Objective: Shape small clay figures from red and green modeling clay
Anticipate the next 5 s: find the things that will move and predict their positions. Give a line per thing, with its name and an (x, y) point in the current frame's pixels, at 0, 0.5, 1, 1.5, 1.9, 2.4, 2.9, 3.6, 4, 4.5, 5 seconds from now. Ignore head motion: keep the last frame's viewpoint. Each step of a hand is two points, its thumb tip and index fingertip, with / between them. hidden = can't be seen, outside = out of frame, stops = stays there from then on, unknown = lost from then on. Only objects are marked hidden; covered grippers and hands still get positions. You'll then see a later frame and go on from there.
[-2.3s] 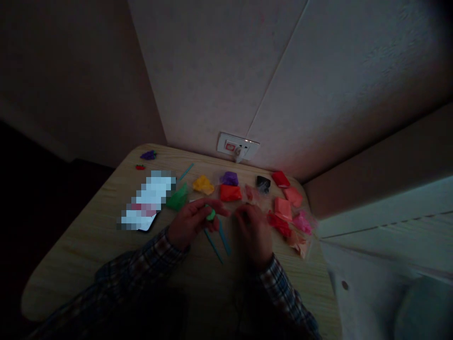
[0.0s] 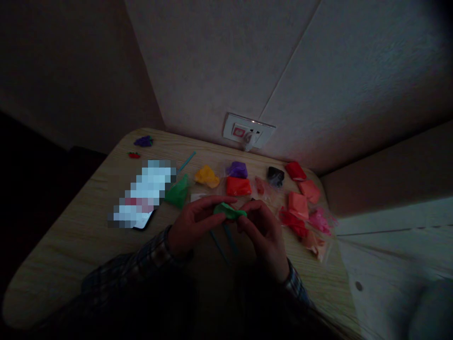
green modeling clay lump: (231, 212) (221, 212) (228, 217) (230, 216) (229, 219) (224, 226) (224, 214) (226, 218) (226, 213) (225, 217) (218, 216)
left hand: (231, 217)/(235, 203) (232, 218)/(232, 206) (233, 217)/(230, 212) (229, 216)/(235, 205) (235, 231)/(234, 216) (235, 215)/(228, 212) (227, 213)/(228, 207) (230, 216)/(229, 214) (235, 227)/(234, 208) (226, 212)/(228, 215) (227, 207)/(235, 205)
right hand: (239, 217)/(241, 216) (235, 222)/(233, 225) (240, 221)/(238, 221) (247, 219)/(247, 214) (237, 224)/(239, 216) (237, 223)/(237, 218) (240, 220)/(236, 216) (239, 219)/(235, 220) (248, 216)/(236, 213) (229, 224)/(227, 225) (231, 223)/(224, 225)

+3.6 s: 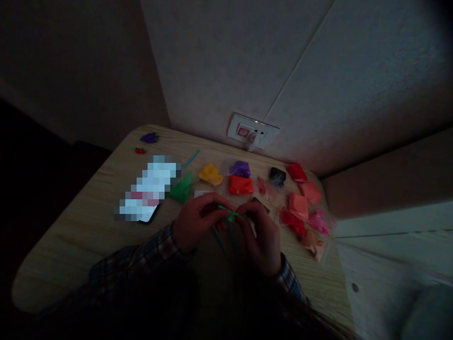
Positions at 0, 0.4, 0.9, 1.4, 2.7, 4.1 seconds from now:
green modeling clay lump: (229, 214) (229, 209) (228, 214) (222, 212) (224, 203) (228, 211)
left hand: (233, 213)/(232, 211) (238, 223)/(237, 205) (229, 209)/(231, 212) (231, 204)/(239, 202) (232, 208)/(238, 202) (231, 209)/(235, 187)
right hand: (241, 217)/(238, 216) (251, 214)/(239, 210) (232, 221)/(230, 221) (233, 220)/(227, 222) (243, 211)/(238, 204) (234, 218)/(230, 203)

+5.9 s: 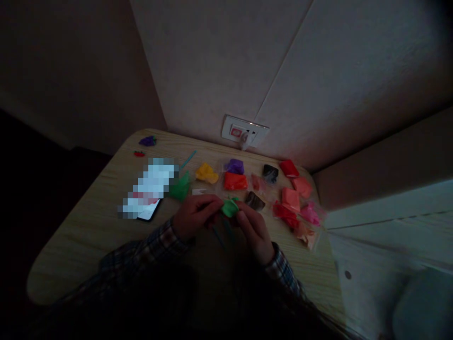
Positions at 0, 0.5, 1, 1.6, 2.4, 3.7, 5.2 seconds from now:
green modeling clay lump: (229, 208) (225, 208) (225, 208) (228, 212) (229, 211) (238, 212) (233, 216)
left hand: (226, 202)/(219, 218) (229, 212)/(223, 219) (221, 213)/(237, 201) (228, 212)/(239, 213) (226, 216)/(239, 201) (239, 228)/(242, 203) (233, 224)/(233, 213)
right hand: (235, 214)/(226, 224) (225, 215)/(228, 228) (224, 212)/(227, 219) (227, 219)/(227, 230) (235, 209)/(236, 228) (236, 209)/(238, 233) (234, 216)/(238, 238)

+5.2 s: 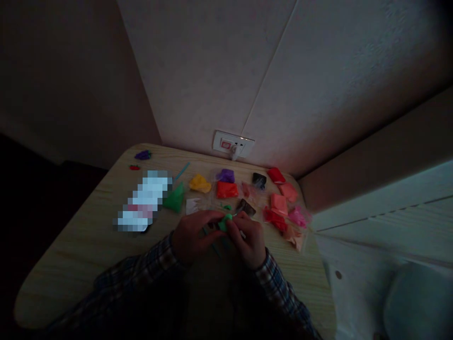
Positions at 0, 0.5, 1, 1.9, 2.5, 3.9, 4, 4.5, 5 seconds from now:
green modeling clay lump: (225, 222) (218, 218) (222, 224) (224, 220) (219, 221) (223, 221) (224, 214) (212, 211) hidden
left hand: (226, 230)/(226, 219) (221, 218)/(215, 221) (218, 215)/(219, 227) (216, 217)/(227, 217) (224, 225)/(225, 219) (221, 225)/(228, 213) (221, 222)/(226, 211) (220, 203)/(225, 193) (196, 158)/(222, 144)
right hand: (226, 222)/(231, 243) (222, 232)/(222, 222) (224, 227)/(227, 245) (219, 222)/(223, 238) (224, 218)/(232, 236) (224, 219)/(231, 238) (224, 218)/(225, 232) (225, 214)/(218, 202) (183, 210)/(197, 166)

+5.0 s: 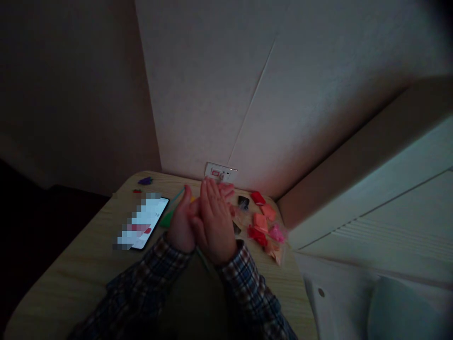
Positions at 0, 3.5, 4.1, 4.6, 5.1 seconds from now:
left hand: (194, 186)/(212, 176) (204, 196)/(222, 189) (209, 195)/(236, 197) (223, 205)/(233, 192) (214, 212)/(227, 210)
right hand: (183, 224)/(194, 192) (176, 221)/(190, 187) (172, 230)/(183, 191) (197, 221)/(222, 182) (212, 221)/(216, 211)

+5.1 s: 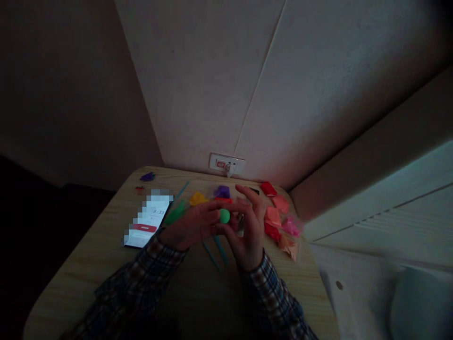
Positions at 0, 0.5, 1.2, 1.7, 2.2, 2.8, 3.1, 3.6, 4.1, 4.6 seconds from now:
green modeling clay lump: (224, 216) (219, 220) (219, 218) (225, 225) (218, 220) (220, 224) (222, 232) (220, 229) (220, 225) (222, 224)
left hand: (222, 211)/(236, 207) (224, 220)/(227, 220) (221, 214)/(225, 212) (223, 221)/(215, 235) (224, 220)/(214, 233) (227, 230)/(221, 238) (225, 232)/(225, 241) (219, 226)/(215, 241) (216, 218)/(213, 232) (223, 229)/(225, 229)
right hand: (220, 220)/(224, 208) (217, 223)/(218, 212) (225, 224)/(223, 231) (220, 227)/(225, 245) (223, 222)/(219, 242) (225, 222)/(224, 245) (234, 215)/(223, 245) (222, 224)/(228, 248) (226, 233)/(216, 251) (220, 227)/(231, 240)

